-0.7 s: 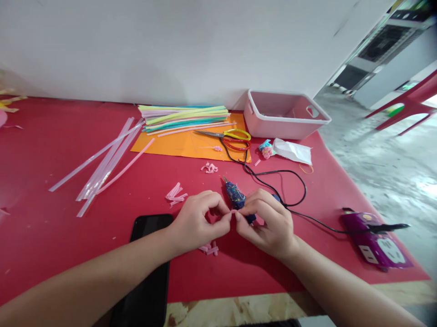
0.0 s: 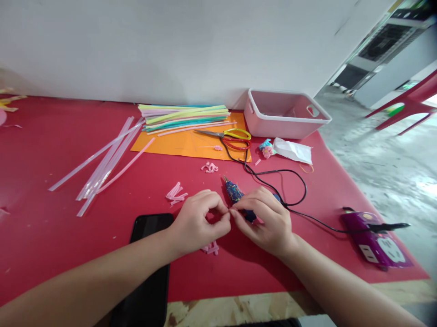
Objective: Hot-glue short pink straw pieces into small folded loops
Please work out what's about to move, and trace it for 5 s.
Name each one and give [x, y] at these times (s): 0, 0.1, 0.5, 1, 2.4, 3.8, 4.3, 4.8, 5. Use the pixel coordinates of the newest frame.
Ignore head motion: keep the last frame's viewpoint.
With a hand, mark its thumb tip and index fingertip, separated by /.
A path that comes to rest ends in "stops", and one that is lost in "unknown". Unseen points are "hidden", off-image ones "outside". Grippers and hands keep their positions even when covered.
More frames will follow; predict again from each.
blue hot glue gun: [237, 196] [237, 196] [237, 196] [237, 196] [237, 196] [237, 196] [246, 197] [259, 197] [267, 199]
short pink straw piece: [230, 210] [230, 210] [229, 209] [230, 209] [233, 203] [226, 197] [217, 185] stops
left hand: [225, 214]/[221, 220] [225, 215]/[221, 220] [224, 214]/[220, 219] [226, 214]/[220, 220] [225, 206]/[228, 211] [224, 200]/[223, 212] [215, 186]/[215, 199] [215, 189]/[214, 201] [216, 187]/[218, 199]
right hand: [235, 210]/[235, 211] [235, 210]/[235, 213] [235, 209]/[234, 212] [237, 209]/[235, 216] [241, 203]/[240, 210] [270, 207]/[254, 191] [260, 205]/[251, 190] [253, 208]/[256, 194] [256, 205]/[261, 198]

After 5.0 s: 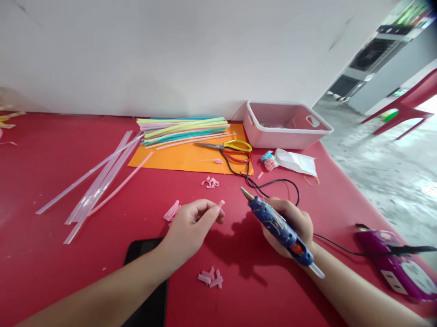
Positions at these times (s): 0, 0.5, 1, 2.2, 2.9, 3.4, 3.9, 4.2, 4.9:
blue hot glue gun: [279, 230] [268, 228] [254, 236] stops
left hand: [218, 208]/[221, 221] [213, 207]/[212, 221] [215, 208]/[214, 222] [215, 208]/[217, 222] [214, 211]/[218, 222] [215, 211]/[216, 224] [214, 212]/[213, 228] [213, 212]/[209, 227] [212, 211]/[210, 225]
right hand: [262, 228]/[268, 220] [261, 232]/[261, 223] [253, 249]/[253, 233] [253, 244]/[253, 231] [253, 250]/[248, 232] [254, 242]/[247, 232] [252, 248]/[247, 230] stops

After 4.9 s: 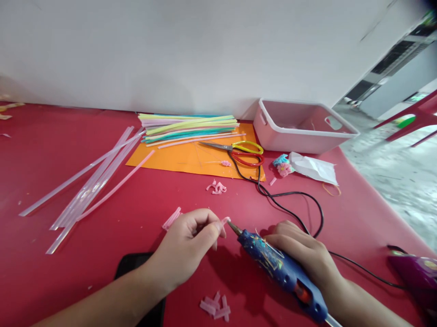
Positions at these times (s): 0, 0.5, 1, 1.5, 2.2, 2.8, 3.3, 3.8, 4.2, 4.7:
left hand: [219, 223]/[217, 240] [220, 226]/[216, 243] [220, 227]/[218, 242] [222, 225]/[219, 242] [222, 227]/[219, 245] [223, 224]/[225, 239] [224, 226]/[225, 241] [224, 225]/[227, 240] [224, 225]/[225, 242] [224, 226]/[228, 240]

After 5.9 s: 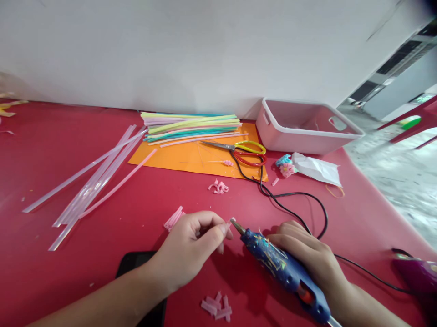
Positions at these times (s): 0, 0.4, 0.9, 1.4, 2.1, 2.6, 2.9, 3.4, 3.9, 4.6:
blue hot glue gun: [283, 269] [281, 268] [282, 271] [283, 268] [282, 271] [283, 273] [283, 269] [283, 273] [281, 268] [295, 273]
left hand: [225, 226]/[225, 244] [226, 227]/[223, 243] [226, 229]/[226, 244] [225, 228]/[222, 246] [226, 228]/[228, 243] [226, 228]/[224, 245] [226, 228]/[228, 244] [226, 227]/[226, 242] [226, 229]/[227, 243] [230, 233]/[223, 255]
right hand: [279, 273]/[266, 251] [271, 267]/[263, 250] [271, 271]/[263, 252] [276, 273]/[264, 251] [274, 274]/[262, 252] [274, 277]/[263, 253] [271, 271]/[263, 251] [276, 274]/[263, 253] [273, 268]/[264, 251] [280, 268]/[272, 253]

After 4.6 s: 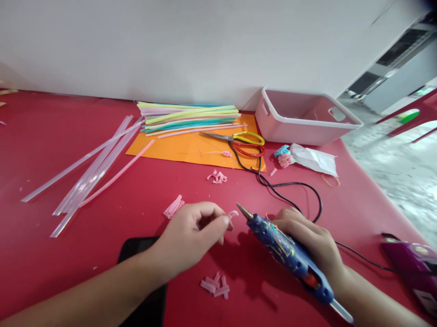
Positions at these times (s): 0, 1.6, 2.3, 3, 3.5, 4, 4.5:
blue hot glue gun: [289, 254] hidden [296, 223] [293, 225] [323, 221] [296, 263] [293, 264]
short pink straw piece: [232, 214] [245, 235] [257, 258] [258, 264] [242, 218] [236, 209] [238, 210]
left hand: [228, 219]/[221, 239] [234, 240]/[234, 253] [246, 260]/[249, 262] [259, 262]/[249, 276] [242, 225]/[235, 238] [233, 216]/[230, 227] [233, 217]/[232, 230]

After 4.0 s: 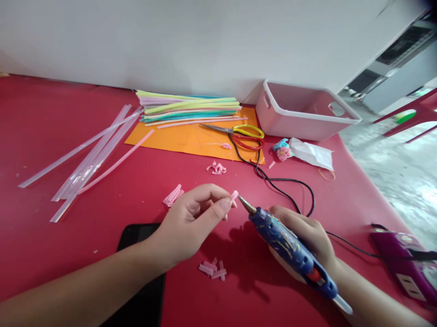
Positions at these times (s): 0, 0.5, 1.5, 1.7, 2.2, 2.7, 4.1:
short pink straw piece: [234, 195] [236, 196] [236, 197] [237, 199] [237, 200] [238, 202] [242, 205]
left hand: [232, 202]/[229, 212] [232, 202]/[230, 215] [232, 203]/[231, 217] [233, 206]/[233, 217] [233, 205]/[235, 216] [231, 208]/[233, 219] [235, 212]/[234, 225]
right hand: [265, 247]/[263, 235] [266, 249]/[263, 236] [264, 251]/[263, 235] [266, 250]/[264, 236] [269, 243]/[266, 236] [267, 242]/[266, 236] [271, 239]/[268, 234]

